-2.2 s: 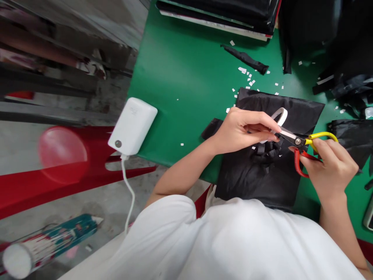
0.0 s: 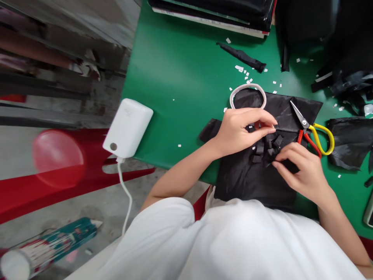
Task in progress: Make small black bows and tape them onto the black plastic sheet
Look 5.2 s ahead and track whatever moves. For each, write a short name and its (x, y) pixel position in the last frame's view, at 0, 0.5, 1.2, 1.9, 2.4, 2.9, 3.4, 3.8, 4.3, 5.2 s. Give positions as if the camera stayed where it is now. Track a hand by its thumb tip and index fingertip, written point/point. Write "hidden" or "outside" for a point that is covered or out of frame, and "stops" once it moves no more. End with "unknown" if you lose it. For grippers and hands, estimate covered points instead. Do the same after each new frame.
small black ribbon bow: (272, 158) (287, 142) (286, 141) (282, 139) (287, 140) (285, 141) (286, 142) (286, 144) stops
left hand: (275, 129)/(275, 128) (290, 144)/(276, 142) (290, 149)/(279, 145) (289, 147)/(273, 136) (293, 153)/(280, 146) (284, 148)/(275, 153) (290, 153)/(274, 156) (289, 158)/(273, 158) (289, 159)/(274, 159) (286, 155)/(273, 158)
right hand: (277, 161)/(277, 164) (291, 145)/(292, 144) (282, 147)/(284, 144) (281, 150)/(281, 148) (289, 147)/(287, 153) (288, 147)/(287, 153) (286, 150)/(284, 153) (286, 153)/(284, 159) stops

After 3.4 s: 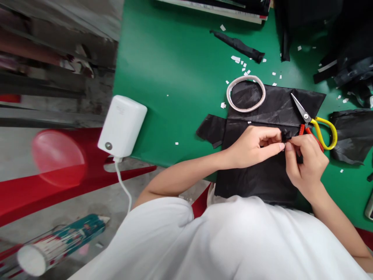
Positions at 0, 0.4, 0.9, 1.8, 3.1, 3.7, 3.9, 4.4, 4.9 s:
small black ribbon bow: (287, 138) (287, 139) (287, 140) (288, 141) (289, 144) (291, 144) (291, 144) (291, 140) (292, 144)
left hand: (292, 149)/(275, 152) (290, 154)/(274, 154) (291, 155)/(275, 155) (287, 151)/(274, 155) (291, 154)/(277, 159) (290, 155)/(280, 157) (291, 156)/(278, 156) (289, 150)/(280, 140) (288, 150)/(288, 147)
right hand: (287, 146)/(286, 149) (287, 149)/(286, 156) (288, 150)/(286, 157) (288, 149)/(287, 157) (289, 151)/(286, 157) (289, 154)/(290, 159) (288, 155)/(290, 164) (288, 151)/(289, 162) (289, 150)/(289, 159)

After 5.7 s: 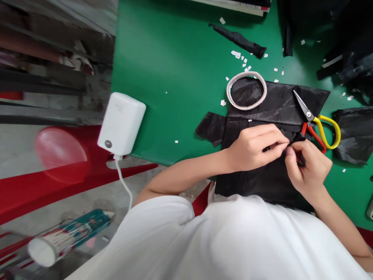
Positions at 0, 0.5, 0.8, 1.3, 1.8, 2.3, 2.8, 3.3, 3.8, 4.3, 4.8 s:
left hand: (286, 146)/(287, 148) (290, 146)/(284, 146) (287, 148)/(282, 154) (286, 148)/(277, 158) (287, 149)/(279, 158) (285, 147)/(276, 156) (285, 149)/(277, 157) (286, 149)/(276, 158) (286, 153)/(279, 160) (288, 151)/(280, 160) (283, 148)/(278, 156)
right hand: (289, 147)/(289, 156) (291, 149)/(291, 158) (290, 150)/(290, 160) (288, 152)/(289, 162) (289, 151)/(290, 162) (288, 150)/(288, 161) (287, 150)/(288, 163) (287, 151)/(288, 162) (287, 152)/(290, 165) (287, 150)/(290, 164) (287, 151)/(285, 162)

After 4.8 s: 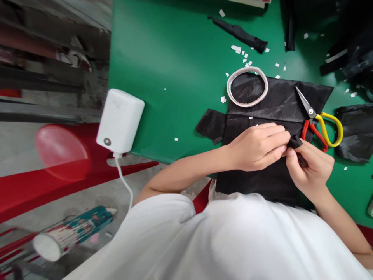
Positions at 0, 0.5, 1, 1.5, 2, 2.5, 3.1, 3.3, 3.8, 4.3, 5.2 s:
left hand: (285, 146)/(279, 153) (283, 144)/(279, 151) (280, 144)/(281, 151) (279, 143)/(279, 149) (280, 143)/(279, 151) (280, 144)/(277, 153) (285, 150)/(278, 157) (285, 153)/(278, 157) (290, 147)/(278, 150) (294, 148)/(277, 149) (295, 155)/(279, 153)
right hand: (289, 149)/(287, 160) (288, 147)/(286, 159) (286, 146)/(285, 159) (285, 146)/(283, 157) (286, 145)/(287, 160) (288, 146)/(288, 159) (288, 151)/(289, 162) (287, 149)/(290, 162) (289, 146)/(292, 159) (288, 147)/(294, 152) (290, 149)/(288, 156)

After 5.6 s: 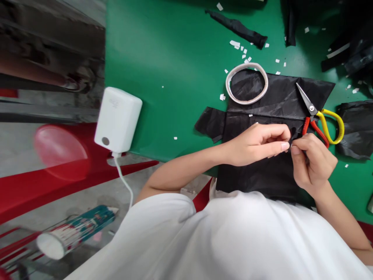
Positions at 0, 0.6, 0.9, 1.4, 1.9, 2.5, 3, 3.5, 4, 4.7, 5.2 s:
small black ribbon bow: (293, 139) (293, 141) (294, 139) (297, 139) (299, 143) stops
left hand: (297, 153)/(280, 151) (299, 153)/(278, 150) (298, 148)/(279, 149) (296, 152)/(280, 151) (295, 157)/(280, 155) (292, 157)/(283, 157) (293, 156)/(282, 159) stops
right hand: (292, 147)/(288, 153) (289, 149)/(292, 152) (287, 147)/(293, 145) (288, 146)/(295, 147) (287, 153)/(299, 153) (289, 151)/(297, 153) (289, 153)/(297, 155) (288, 153)/(296, 153) (288, 154)/(296, 156) (288, 153)/(295, 157) (289, 154)/(298, 155)

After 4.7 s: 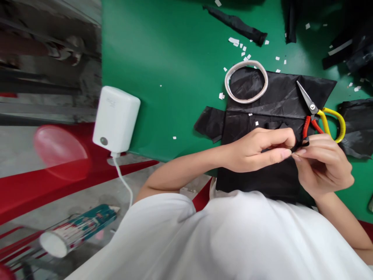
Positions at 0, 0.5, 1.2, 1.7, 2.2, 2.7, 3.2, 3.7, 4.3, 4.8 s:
small black ribbon bow: (300, 144) (301, 145) (301, 146) (299, 140) (289, 143) (295, 138) (291, 142) (291, 141) stops
left hand: (295, 157)/(280, 159) (294, 159)/(280, 159) (294, 157)/(282, 160) (294, 148)/(280, 152) (282, 147)/(270, 151) (294, 145)/(285, 151) (285, 142)/(278, 150) (284, 141)/(283, 144) (284, 142)/(282, 146) (284, 143)/(282, 148)
right hand: (288, 153)/(296, 156) (290, 154)/(299, 155) (289, 153)/(297, 157) (296, 150)/(297, 149) (284, 148)/(289, 137) (290, 139)/(296, 140) (285, 144)/(286, 146) (287, 144)/(286, 150) (286, 145)/(288, 151) (286, 145)/(288, 152)

